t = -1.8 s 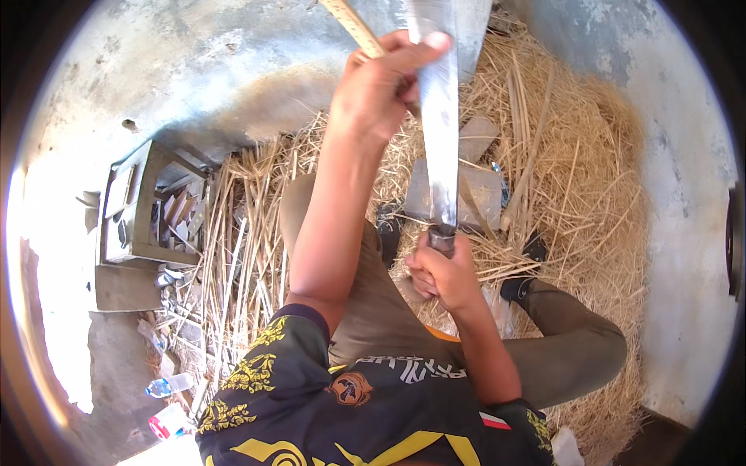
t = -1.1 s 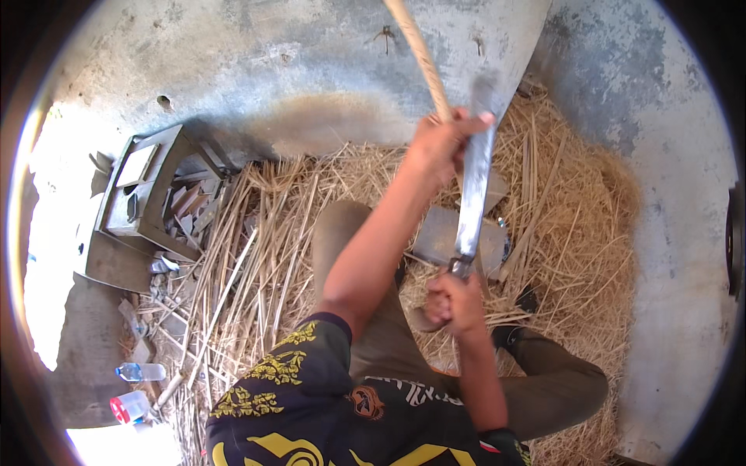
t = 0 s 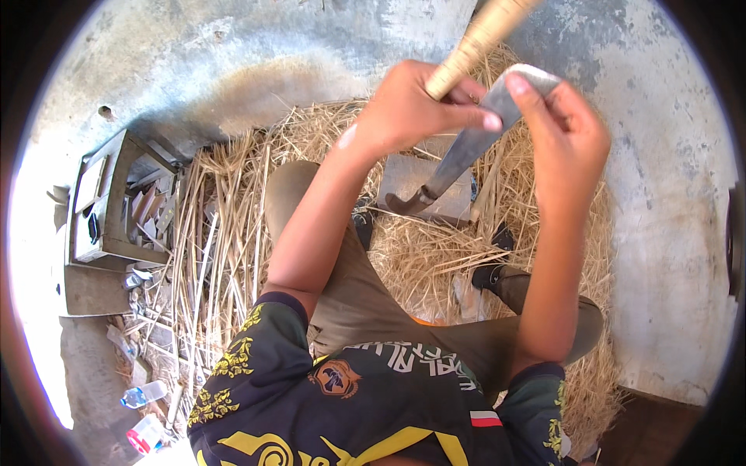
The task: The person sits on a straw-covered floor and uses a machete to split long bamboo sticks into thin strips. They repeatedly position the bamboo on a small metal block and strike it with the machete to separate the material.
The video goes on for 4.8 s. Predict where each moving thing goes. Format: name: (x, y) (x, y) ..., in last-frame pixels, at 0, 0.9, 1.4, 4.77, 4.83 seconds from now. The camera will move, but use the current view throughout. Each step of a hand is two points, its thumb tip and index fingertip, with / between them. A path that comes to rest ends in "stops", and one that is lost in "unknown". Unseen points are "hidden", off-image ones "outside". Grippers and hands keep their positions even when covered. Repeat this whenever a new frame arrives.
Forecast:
machete with curved wooden handle: (469, 146) (467, 162) (543, 88) (568, 47) (552, 74)
long bamboo stick: (437, 89) (324, 70) (307, 83) (314, 104) (313, 108)
left hand: (484, 116)/(473, 100) outside/(375, 42) (285, 0)/(337, 32) outside/(341, 52) outside/(339, 52)
right hand: (521, 79)/(520, 76) (489, 133)/(491, 132) (596, 26)/(592, 34) unknown

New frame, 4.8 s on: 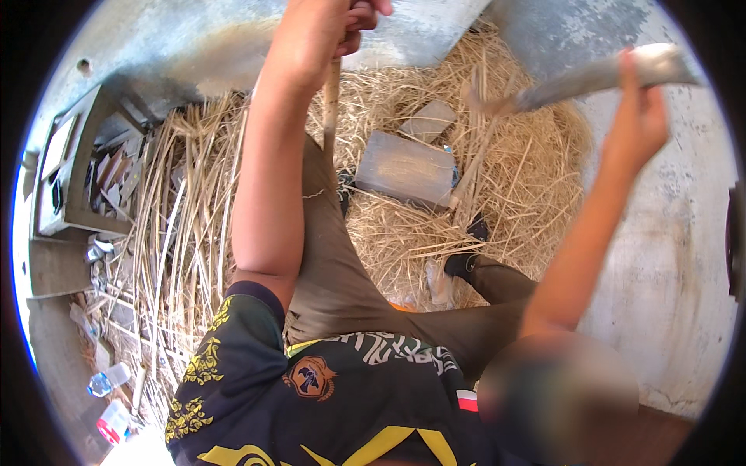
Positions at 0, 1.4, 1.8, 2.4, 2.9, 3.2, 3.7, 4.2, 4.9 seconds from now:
machete with curved wooden handle: (571, 84) hidden (468, 168) (590, 96) (507, 88) (513, 92) (498, 124) (512, 156) (476, 155)
long bamboo stick: (333, 64) (330, 64) (334, 68) (318, 80) (404, 29) (442, 53) (462, 63) (483, 94) (436, 52)
left hand: outside/(376, 10) outside/(369, 9) outside/(371, 10) outside/(366, 8) (476, 56)/(434, 45) (502, 110)/(489, 82) (529, 103)/(508, 99) (537, 141)/(527, 132) outside/(414, 42)

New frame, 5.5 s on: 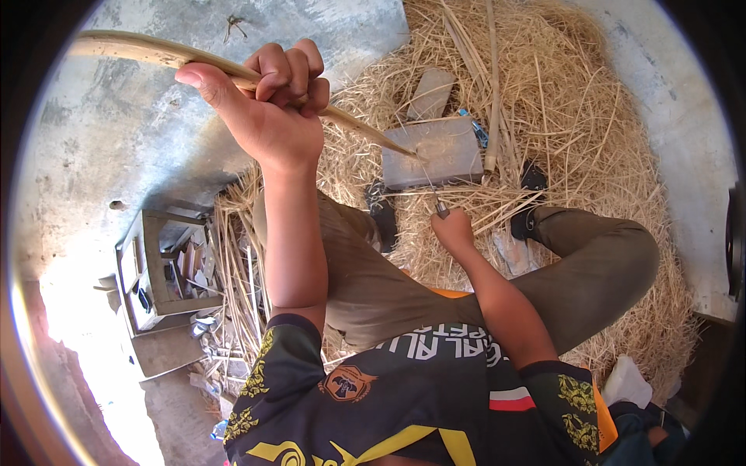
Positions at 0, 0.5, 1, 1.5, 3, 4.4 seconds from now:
machete with curved wooden handle: (430, 181) (430, 166) (433, 189) (417, 122) (444, 117) (526, 111)
long bamboo stick: (291, 96) (282, 94) (267, 99) (281, 98) (263, 104) (333, 76)
left hand: (162, 96)/(264, 99) (162, 100)/(251, 93) (158, 99)/(236, 93) (172, 90)/(250, 93) (174, 91)/(234, 94) outside/(310, 20)
right hand: (435, 217)/(440, 226) (431, 209)/(437, 220) (440, 222)/(447, 232) (427, 184)/(436, 195) (439, 179)/(445, 194) (447, 182)/(449, 193)

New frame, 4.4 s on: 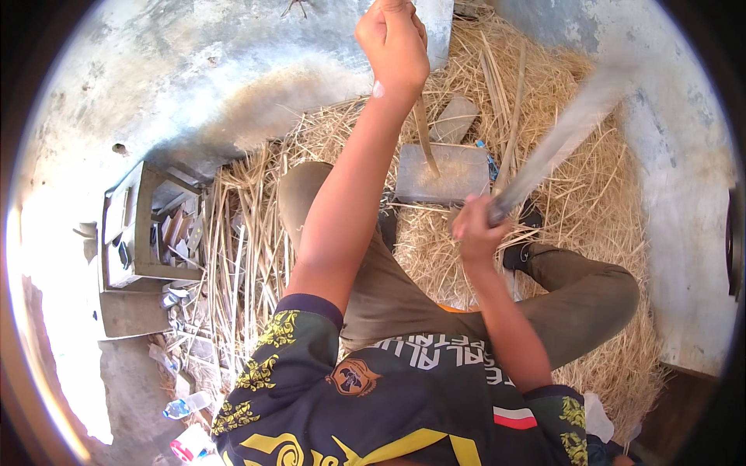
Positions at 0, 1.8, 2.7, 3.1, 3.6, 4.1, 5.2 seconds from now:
machete with curved wooden handle: (548, 154) (527, 118) (492, 115) (439, 199) (426, 190) (434, 210) (452, 190)
long bamboo stick: (410, 79) (384, 83) (383, 85) (386, 91) (383, 80) (345, 79) (356, 83)
left hand: outside/(406, 24) (324, 4)/(357, 37) (330, 3)/(362, 36) (330, 4)/(363, 41) (320, 3)/(352, 42) (275, 22)/(319, 48) (274, 35)/(322, 55)
right hand: (466, 200)/(466, 211) (476, 175)/(485, 194) (455, 191)/(459, 205) (439, 241)/(447, 249) (428, 225)/(437, 232) (437, 239)/(444, 243) (451, 223)/(457, 229)

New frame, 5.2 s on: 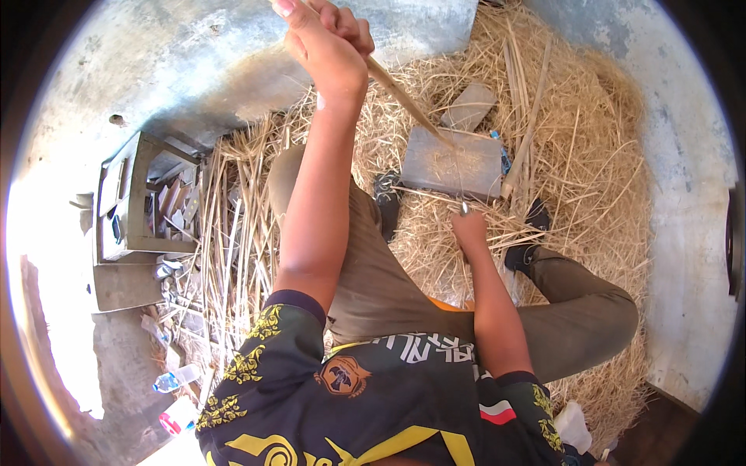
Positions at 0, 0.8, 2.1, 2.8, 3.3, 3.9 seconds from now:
machete with curved wooden handle: (460, 181) (494, 105) (458, 192) (477, 120) (615, 124) (457, 167)
long bamboo stick: (364, 61) (379, 68) (366, 59) (365, 60) (379, 69) (380, 63)
left hand: (269, 3)/(327, 26) outside/(340, 25) outside/(340, 20) outside/(328, 21) outside/(351, 25) outside/(360, 24)
right hand: (456, 215)/(461, 222) (464, 169)/(469, 184) (455, 233)/(460, 238) (449, 183)/(454, 192) (532, 147)/(545, 180) (456, 212)/(459, 226)

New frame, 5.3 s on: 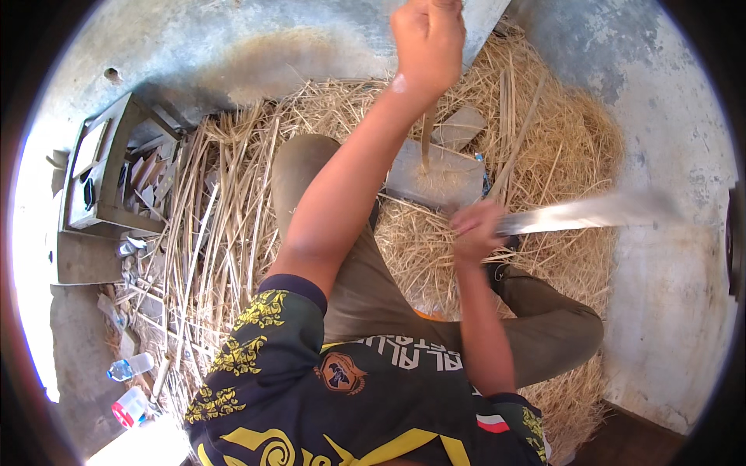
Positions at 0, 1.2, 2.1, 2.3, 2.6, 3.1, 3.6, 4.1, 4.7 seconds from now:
machete with curved wooden handle: (554, 217) (467, 175) (488, 176) (634, 204) (426, 197) (616, 203) (425, 192) (484, 183) (481, 123)
long bamboo stick: (432, 76) (429, 81) (414, 70) (410, 76) (429, 72) (413, 75) (413, 65) (417, 79) (384, 77)
left hand: outside/(452, 27) outside/(467, 22) outside/(420, 12) outside/(416, 18) outside/(434, 28) outside/(414, 27) outside/(414, 33) outside/(426, 26) outside/(382, 10)
right hand: (483, 204)/(475, 218) (458, 213)/(472, 225) (471, 215)/(477, 230) (573, 187)/(565, 214) (417, 238)/(419, 249) (541, 186)/(532, 212) (410, 233)/(417, 240) (444, 225)/(446, 233) (448, 180)/(452, 196)

